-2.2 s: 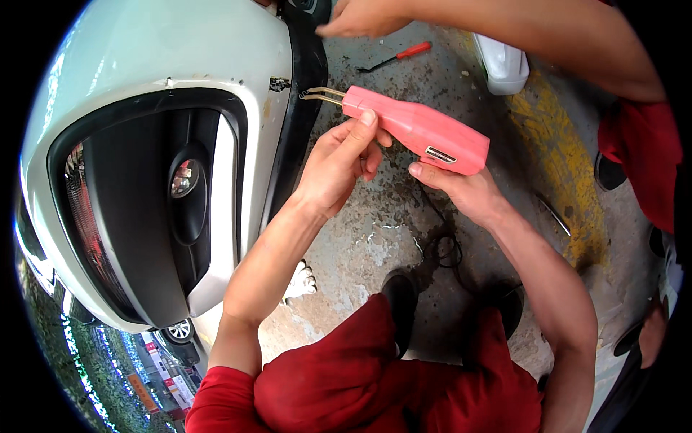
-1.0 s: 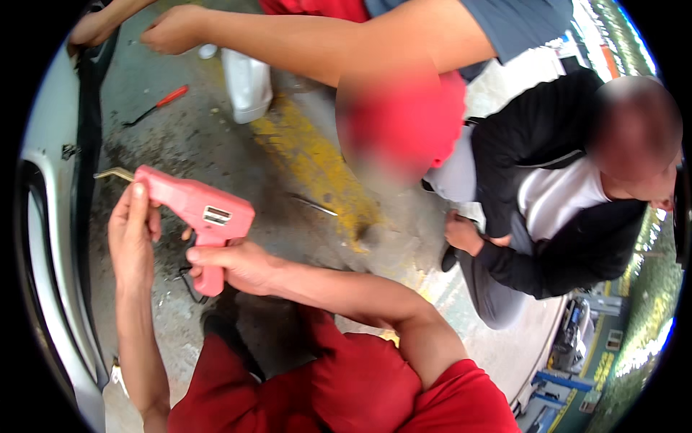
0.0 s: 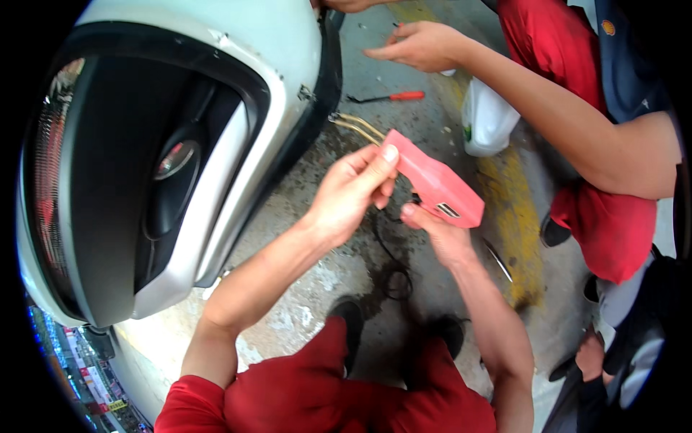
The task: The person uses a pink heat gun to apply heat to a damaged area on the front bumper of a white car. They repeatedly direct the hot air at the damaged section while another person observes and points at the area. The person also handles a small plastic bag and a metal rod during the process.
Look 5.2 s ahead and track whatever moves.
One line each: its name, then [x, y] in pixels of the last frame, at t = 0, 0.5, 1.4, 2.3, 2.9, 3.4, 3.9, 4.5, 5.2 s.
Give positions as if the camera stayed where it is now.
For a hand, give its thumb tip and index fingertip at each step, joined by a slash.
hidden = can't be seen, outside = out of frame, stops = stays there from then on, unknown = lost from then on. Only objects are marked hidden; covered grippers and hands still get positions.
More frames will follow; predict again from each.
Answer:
pink heat gun: [432, 182] [408, 137] [389, 124] [384, 122] stops
left hand: [389, 144]/[395, 169] [362, 111]/[375, 131] [355, 105]/[367, 105] stops
right hand: [406, 205]/[417, 185] [397, 157]/[399, 133] [388, 133]/[385, 121] [378, 124]/[387, 111] [381, 122]/[385, 111] [380, 119]/[387, 107] [377, 117]/[391, 104] [382, 115]/[380, 108] [381, 117]/[391, 108]

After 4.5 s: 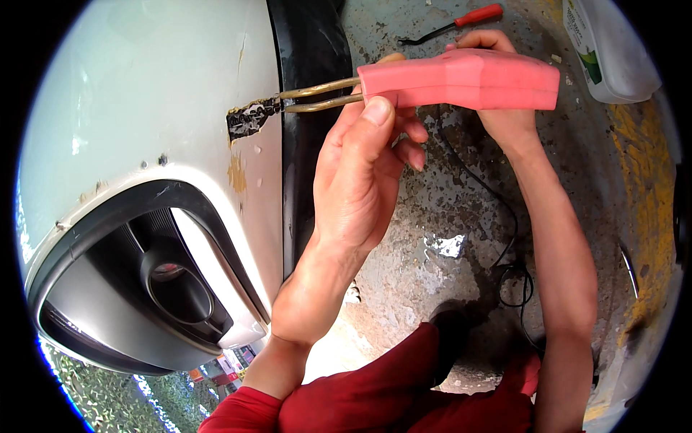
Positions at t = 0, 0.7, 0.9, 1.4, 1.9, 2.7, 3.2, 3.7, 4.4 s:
left hand: [371, 97]/[403, 68] [366, 99]/[407, 78] [365, 99]/[405, 74] [363, 96]/[403, 71] [364, 95]/[400, 65] [356, 99]/[398, 70] [353, 96]/[399, 71] [361, 93]/[399, 62] [361, 91]/[399, 62]
right hand: [452, 68]/[446, 57] [451, 74]/[462, 52] [452, 73]/[463, 51] [456, 65]/[456, 50] [458, 60]/[454, 49] stops

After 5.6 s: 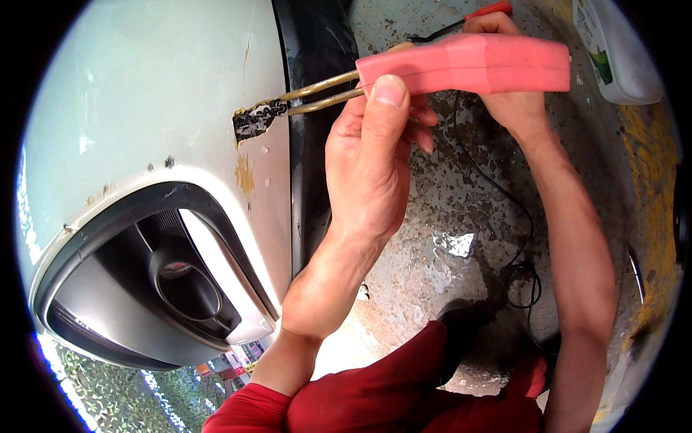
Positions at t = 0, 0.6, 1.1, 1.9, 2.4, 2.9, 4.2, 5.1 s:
left hand: [372, 77]/[415, 69] [372, 78]/[415, 66] [377, 79]/[414, 71] [366, 76]/[411, 63] [368, 76]/[413, 63] [375, 80]/[420, 71] [430, 55]/[438, 36] [411, 53]/[430, 37]

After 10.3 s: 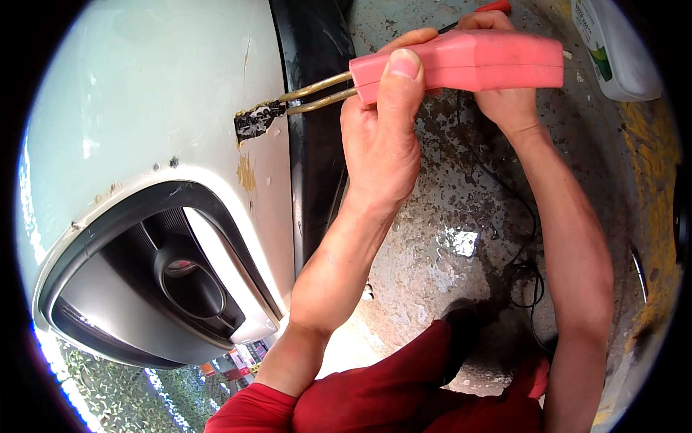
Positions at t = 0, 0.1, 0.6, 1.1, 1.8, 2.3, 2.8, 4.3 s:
pink heat gun: [454, 61] [454, 61] [456, 63] [457, 64] [459, 66] [462, 68] [467, 66] [478, 62]
left hand: [396, 52]/[424, 37] [396, 52]/[424, 37] [395, 52]/[429, 36] [399, 55]/[428, 39] [401, 58]/[430, 40] [404, 58]/[430, 43] [494, 277]/[489, 265] [487, 364]/[478, 355]
right hand: [456, 46]/[462, 32] [457, 46]/[463, 32] [458, 50]/[466, 36] [458, 55]/[468, 40] [461, 53]/[469, 33] [467, 49]/[478, 34] [470, 52]/[478, 37] [481, 50]/[479, 36]

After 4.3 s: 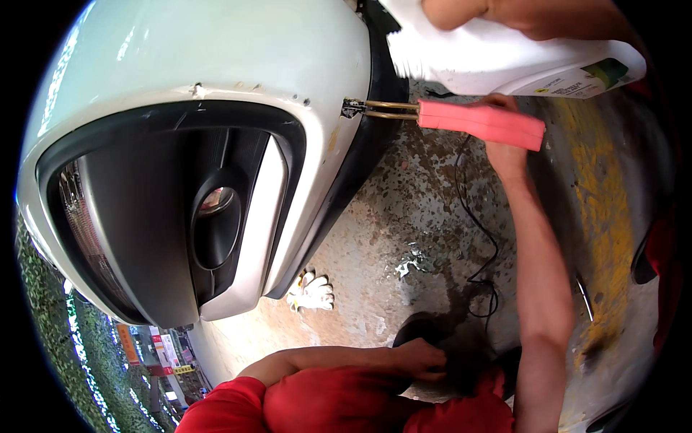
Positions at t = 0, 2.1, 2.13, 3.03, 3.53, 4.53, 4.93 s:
pink heat gun: [478, 121] [482, 120] [482, 120] [508, 144] [576, 243] [588, 329] [590, 328]
right hand: [482, 113]/[484, 104] [482, 113]/[486, 103] [482, 114]/[486, 103] [505, 135]/[506, 129] [559, 250]/[566, 250] [563, 332]/[560, 338] [568, 332]/[565, 338]

